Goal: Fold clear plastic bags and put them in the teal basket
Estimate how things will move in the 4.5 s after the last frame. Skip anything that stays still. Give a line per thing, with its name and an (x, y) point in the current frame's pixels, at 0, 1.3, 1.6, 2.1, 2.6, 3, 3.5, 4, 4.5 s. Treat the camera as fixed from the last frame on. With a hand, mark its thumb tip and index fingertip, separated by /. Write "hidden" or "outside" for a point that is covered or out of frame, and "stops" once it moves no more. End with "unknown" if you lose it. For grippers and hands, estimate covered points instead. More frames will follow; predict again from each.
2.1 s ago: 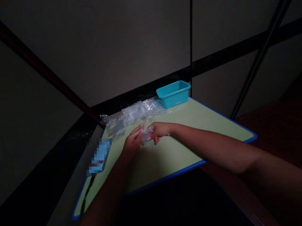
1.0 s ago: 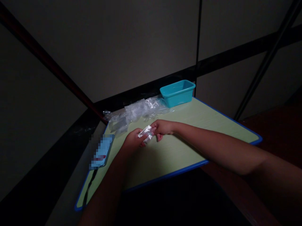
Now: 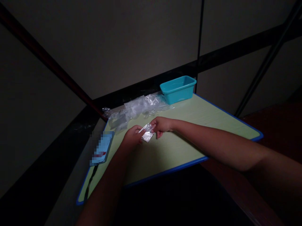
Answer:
left hand: (148, 132)/(144, 132) (143, 130)/(141, 134) (144, 132)/(143, 134) (144, 134)/(142, 136) (145, 135)/(142, 137) (146, 135)/(147, 131) (152, 150)/(152, 138) (153, 151)/(154, 138) (154, 151)/(155, 139)
right hand: (150, 135)/(151, 132) (152, 132)/(151, 131) (151, 131)/(151, 130) (153, 128)/(149, 126) (152, 129)/(150, 127) (152, 130)/(150, 127) (151, 129)/(149, 127) (152, 128)/(150, 127) (148, 131)/(143, 127)

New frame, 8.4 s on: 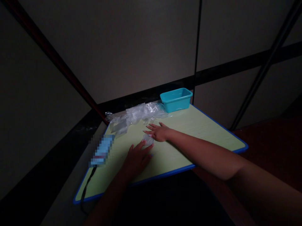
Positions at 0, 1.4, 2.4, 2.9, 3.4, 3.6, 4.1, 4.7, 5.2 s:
right hand: (150, 136)/(144, 131) (150, 136)/(147, 123) (153, 136)/(157, 133) (155, 136)/(156, 134) (153, 130)/(156, 130) (153, 131)/(154, 129) (149, 133)/(149, 131) (152, 132)/(155, 131) (152, 135)/(151, 135)

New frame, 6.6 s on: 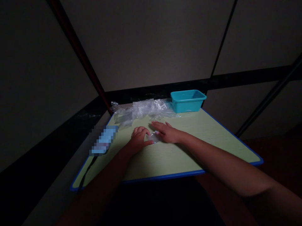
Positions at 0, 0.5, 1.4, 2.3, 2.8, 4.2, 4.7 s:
left hand: (153, 142)/(149, 136) (153, 143)/(149, 137) (153, 144)/(148, 137) (152, 143)/(149, 134) (153, 144)/(148, 136) (161, 145)/(153, 136) (150, 153)/(155, 144)
right hand: (156, 133)/(150, 126) (156, 143)/(150, 132) (156, 140)/(149, 130) (150, 148)/(146, 135) (154, 144)/(151, 132) (157, 140)/(151, 130) (157, 140)/(150, 130)

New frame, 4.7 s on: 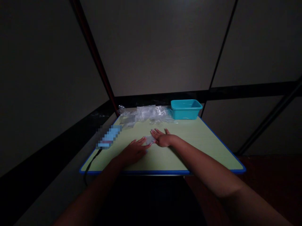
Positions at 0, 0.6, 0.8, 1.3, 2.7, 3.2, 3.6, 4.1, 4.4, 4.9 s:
small folded clear plastic bag: (149, 141) (150, 140) (149, 141) (150, 141) (142, 140) (142, 141) (144, 141) (177, 123) (177, 126) (179, 129)
teal plastic basket: (186, 109) (186, 109) (186, 109) (186, 109) (186, 109) (186, 109) (186, 109) (186, 109) (185, 108) (183, 98)
left hand: (146, 151)/(151, 145) (146, 154)/(150, 145) (146, 154)/(150, 147) (145, 154)/(149, 149) (137, 140)/(136, 137) (139, 141)/(138, 145) (141, 139)/(140, 142) (158, 107)/(159, 111) (177, 104)/(174, 108) (169, 98)/(168, 99)
right hand: (154, 142)/(149, 133) (153, 139)/(147, 130) (151, 145)/(146, 133) (155, 143)/(149, 134) (146, 140)/(141, 140) (147, 139)/(141, 138) (149, 134)/(144, 138) (183, 115)/(176, 121) (182, 119)/(175, 125) (184, 121)/(178, 127)

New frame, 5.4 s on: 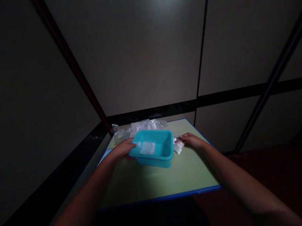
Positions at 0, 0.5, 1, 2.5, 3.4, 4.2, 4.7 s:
small folded clear plastic bag: (178, 146) (179, 146) (179, 139) (149, 152) (151, 155) (151, 155) (149, 153)
teal plastic basket: (152, 148) (156, 143) (154, 147) (150, 148) stops
left hand: (139, 145)/(140, 141) (143, 143)/(143, 138) (141, 147)/(140, 146) (136, 149)/(140, 140) (136, 149)/(140, 140) stops
right hand: (179, 137)/(176, 142) (179, 137)/(176, 143) (183, 131)/(179, 136) (151, 155)/(150, 148) (152, 153)/(153, 153) (150, 158)/(153, 156) (151, 149)/(149, 150)

